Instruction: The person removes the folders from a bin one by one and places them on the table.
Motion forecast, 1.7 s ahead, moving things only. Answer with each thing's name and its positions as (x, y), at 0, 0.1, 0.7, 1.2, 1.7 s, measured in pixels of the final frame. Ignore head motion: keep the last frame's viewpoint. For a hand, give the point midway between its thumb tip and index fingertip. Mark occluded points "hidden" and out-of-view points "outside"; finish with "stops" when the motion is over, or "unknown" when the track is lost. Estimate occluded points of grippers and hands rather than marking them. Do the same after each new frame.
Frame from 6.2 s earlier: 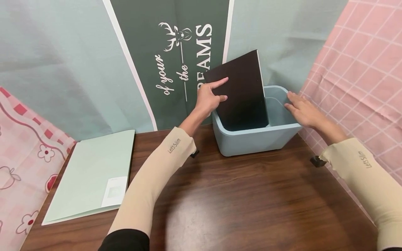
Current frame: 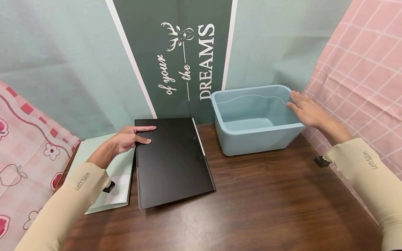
left hand: (155, 135) (156, 137) (160, 142) (161, 144) unknown

